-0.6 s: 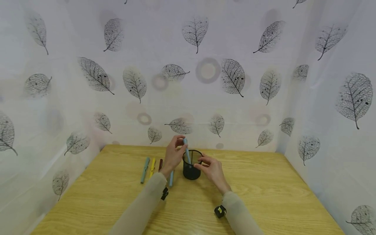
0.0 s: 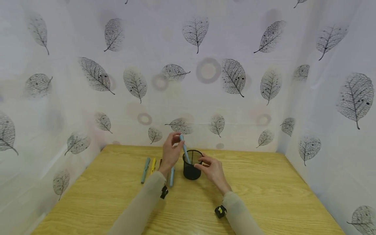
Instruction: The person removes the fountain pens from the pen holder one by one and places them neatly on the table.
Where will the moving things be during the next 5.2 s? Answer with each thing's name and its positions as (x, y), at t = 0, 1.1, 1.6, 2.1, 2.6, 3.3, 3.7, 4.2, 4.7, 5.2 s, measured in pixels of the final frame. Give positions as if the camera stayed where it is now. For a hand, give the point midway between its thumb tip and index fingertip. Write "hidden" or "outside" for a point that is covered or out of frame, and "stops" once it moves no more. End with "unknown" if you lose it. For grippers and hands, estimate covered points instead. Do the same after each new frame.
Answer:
light blue fountain pen: (185, 149) (177, 148) (174, 153) (168, 155) (162, 156) (156, 162) (149, 164) (142, 168) (139, 170) (140, 170)
left hand: (183, 137) (177, 135) (174, 140) (169, 143) (163, 144) (158, 150) (152, 152) (146, 157) (142, 160) (142, 162)

